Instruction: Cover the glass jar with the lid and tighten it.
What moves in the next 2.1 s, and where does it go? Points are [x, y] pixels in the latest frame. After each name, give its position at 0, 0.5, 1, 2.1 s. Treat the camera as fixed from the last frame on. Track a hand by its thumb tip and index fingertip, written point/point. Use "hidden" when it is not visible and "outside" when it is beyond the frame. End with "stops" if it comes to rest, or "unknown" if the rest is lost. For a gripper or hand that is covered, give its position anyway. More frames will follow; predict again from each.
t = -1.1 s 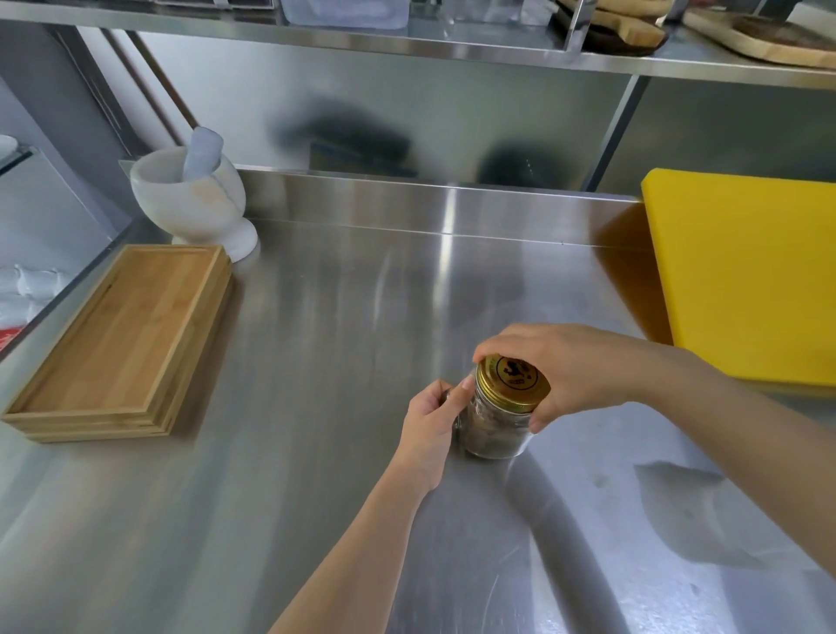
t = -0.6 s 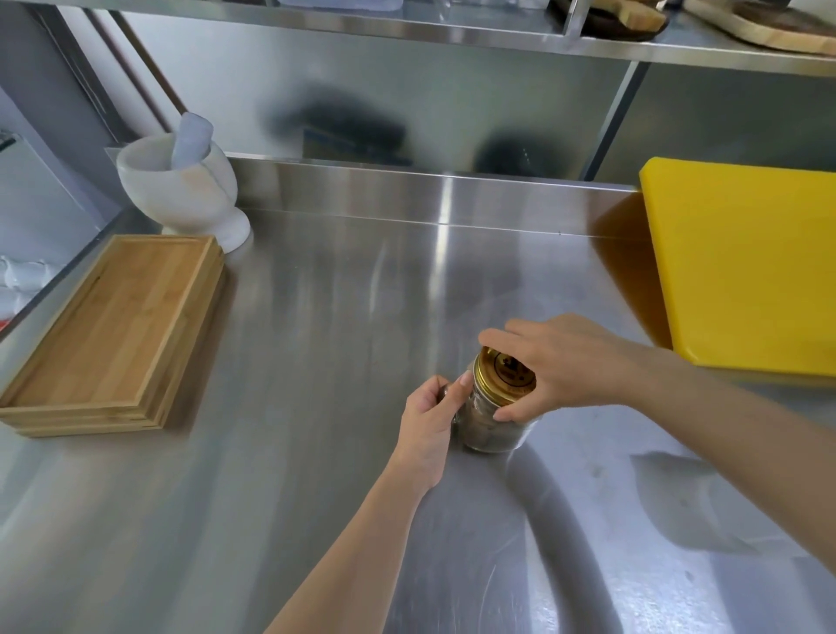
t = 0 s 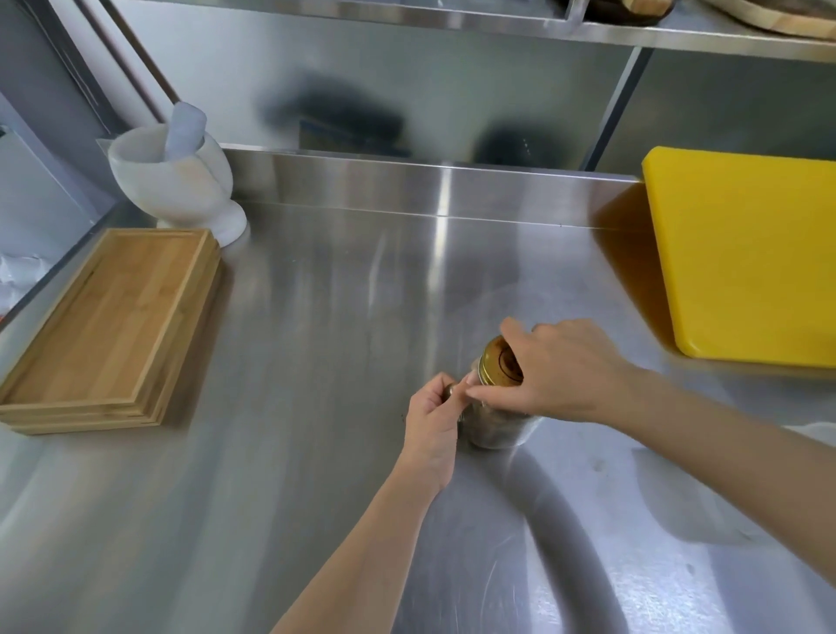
gold metal jar lid: [507, 365] [511, 368] [523, 387] [257, 457]
glass jar with handle: [496, 418] [498, 416] [503, 437] [281, 510]
left hand: [481, 380]/[456, 406] [480, 378]/[455, 405] [487, 388]/[460, 414] [234, 441]/[186, 497]
right hand: [463, 392]/[513, 350] [484, 398]/[503, 367] [493, 428]/[471, 360] [238, 525]/[268, 389]

